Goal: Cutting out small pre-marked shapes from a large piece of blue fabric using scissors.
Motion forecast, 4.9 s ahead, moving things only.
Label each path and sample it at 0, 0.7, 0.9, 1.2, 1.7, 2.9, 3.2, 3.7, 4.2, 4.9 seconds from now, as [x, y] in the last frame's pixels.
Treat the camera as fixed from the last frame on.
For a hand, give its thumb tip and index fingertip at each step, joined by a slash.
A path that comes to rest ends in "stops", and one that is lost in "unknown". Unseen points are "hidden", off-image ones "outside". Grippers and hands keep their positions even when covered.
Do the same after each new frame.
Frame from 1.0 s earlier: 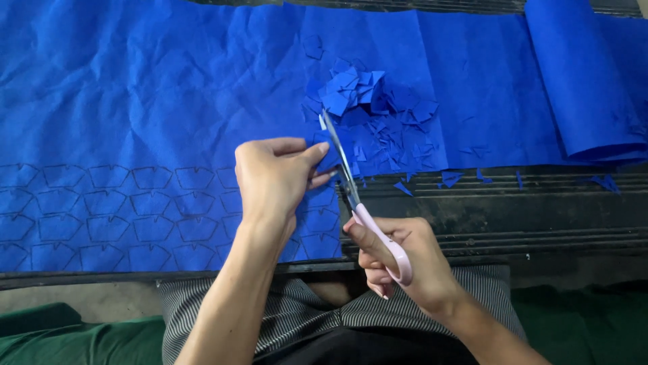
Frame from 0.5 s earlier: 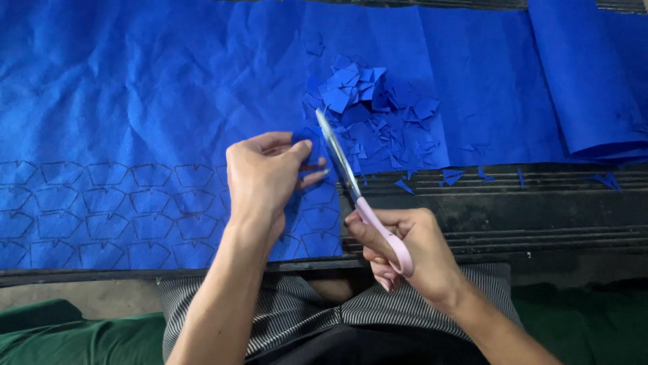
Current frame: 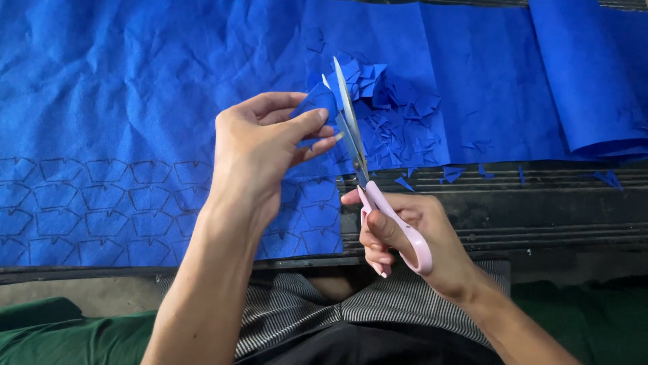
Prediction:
pink-handled scissors: [362, 173] [365, 168] [366, 167] [368, 166] [370, 163] [378, 159] [375, 162] [360, 174] [358, 162] [356, 151]
small blue fabric piece: [318, 105] [323, 97] [328, 100] [334, 104] [337, 105] [332, 103] [318, 102] [324, 99] [322, 99] [322, 86]
left hand: [326, 110]/[311, 101] [331, 103]/[328, 107] [337, 106]/[314, 108] [345, 110]/[335, 120] [347, 109]/[332, 120] [342, 106]/[322, 109] [324, 114]/[327, 114] [330, 111]/[321, 116] [329, 107]/[319, 108] [326, 92]/[316, 96]
right hand: [365, 214]/[342, 205] [379, 210]/[338, 200] [376, 206]/[341, 198] [378, 205]/[342, 196] [383, 203]/[345, 193] [374, 198]/[356, 194] [375, 205]/[351, 193] [366, 218]/[338, 206] [359, 203]/[337, 191] [366, 191]/[332, 178]

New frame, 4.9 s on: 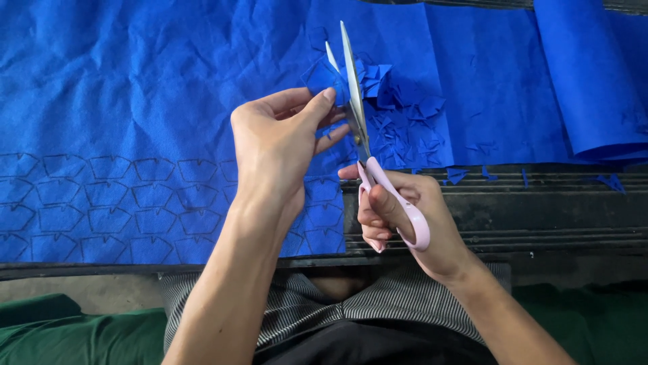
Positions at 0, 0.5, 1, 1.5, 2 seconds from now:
left hand: [333, 88]/[322, 93] [338, 87]/[326, 91] [342, 86]/[333, 95] stops
right hand: [372, 188]/[337, 175] [366, 191]/[335, 180] [370, 189]/[337, 179] [372, 190]/[342, 187] [366, 191]/[347, 193]

